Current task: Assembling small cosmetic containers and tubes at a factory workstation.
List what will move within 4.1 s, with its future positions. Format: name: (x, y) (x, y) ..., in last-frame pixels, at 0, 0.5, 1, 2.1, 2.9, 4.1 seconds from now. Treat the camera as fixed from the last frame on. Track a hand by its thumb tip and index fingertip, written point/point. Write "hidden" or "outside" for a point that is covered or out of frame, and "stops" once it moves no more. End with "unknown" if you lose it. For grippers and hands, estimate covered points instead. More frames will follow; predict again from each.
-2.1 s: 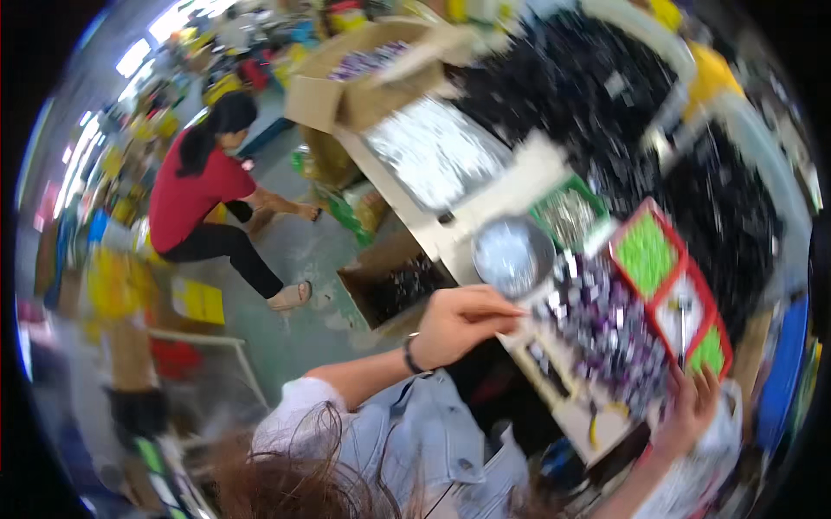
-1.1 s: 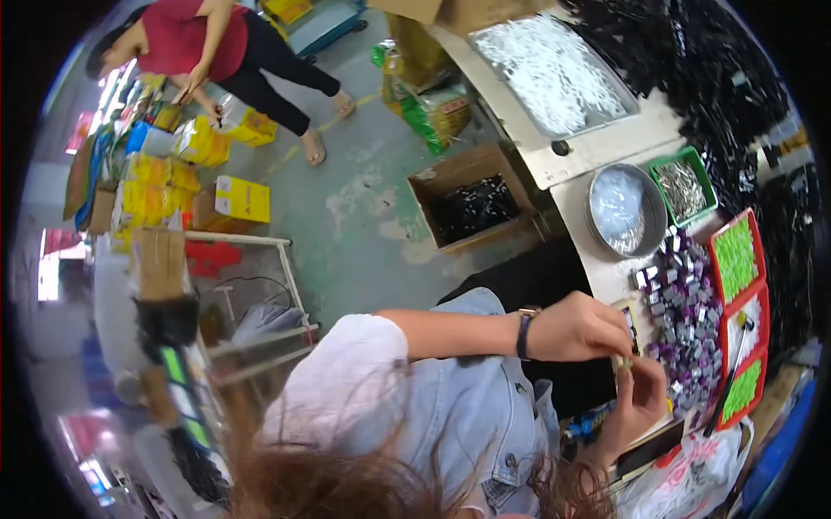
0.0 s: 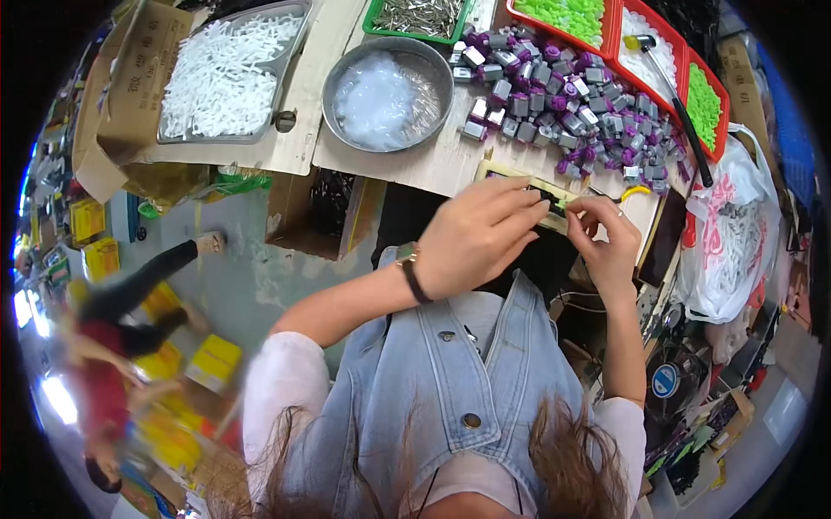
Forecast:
small green plastic piece: (561, 205) (536, 195) hidden hidden hidden hidden
black plastic housing: (544, 197) (525, 190) hidden (527, 190) stops
left hand: (526, 234)/(545, 211) (497, 228)/(523, 198) (496, 237)/(527, 203) outside (279, 23)/(280, 20) (439, 167)/(441, 150)
right hand: (572, 213)/(576, 207) (551, 208)/(553, 198) (548, 201)/(556, 206) (722, 223)/(726, 216) (745, 210)/(749, 199) (545, 171)/(539, 154)

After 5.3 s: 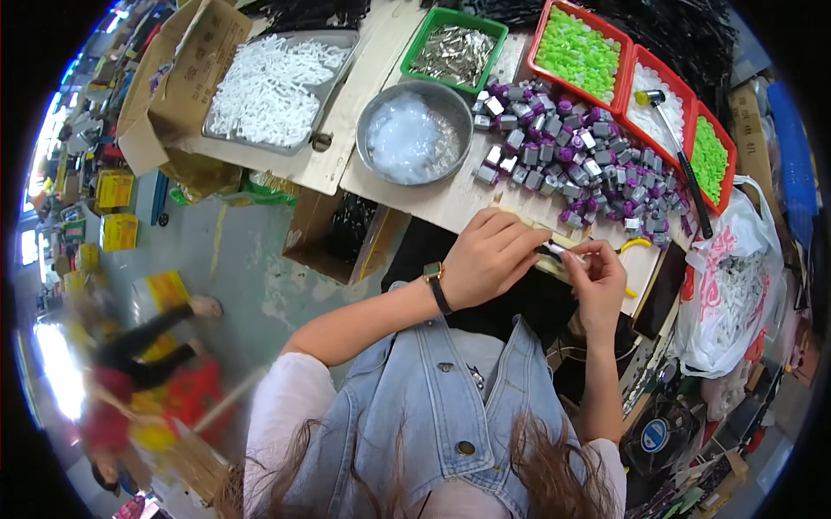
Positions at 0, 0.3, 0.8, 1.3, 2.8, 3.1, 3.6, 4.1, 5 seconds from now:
small yellow-headed mallet: (680, 158) (680, 158) (680, 158) (680, 158) (619, 278) (607, 300) (565, 266) (681, 141) (674, 159)
black plastic cover strip: hidden hidden hidden (598, 199) (555, 248) (553, 246) (528, 230) (528, 233) hidden
left hand: (533, 260)/(544, 241) (537, 265)/(547, 241) (545, 265)/(546, 247) (537, 218)/(556, 175) (522, 248)/(545, 227) (521, 246)/(544, 229) (516, 255)/(511, 235) (550, 276)/(581, 254) (513, 209)/(521, 196)
right hand: (566, 254)/(577, 254) (570, 256)/(587, 257) (669, 64)/(663, 48) (622, 196)/(629, 181) (627, 304)/(625, 308) (590, 322)/(591, 328) (572, 290)/(574, 301) (677, 174)/(685, 169) (588, 223)/(595, 208)

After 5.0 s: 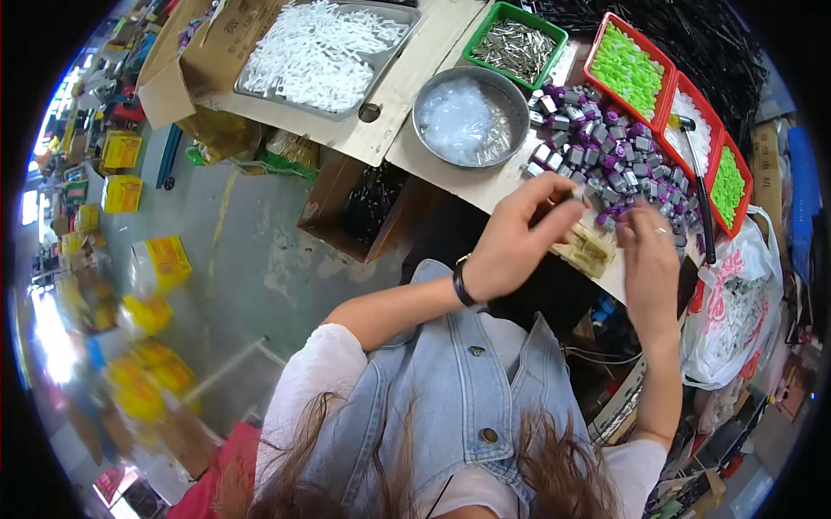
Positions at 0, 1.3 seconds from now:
left hand: (570, 207)/(577, 196) (382, 206)/(370, 182)
right hand: (625, 231)/(633, 218) (656, 299)/(688, 312)

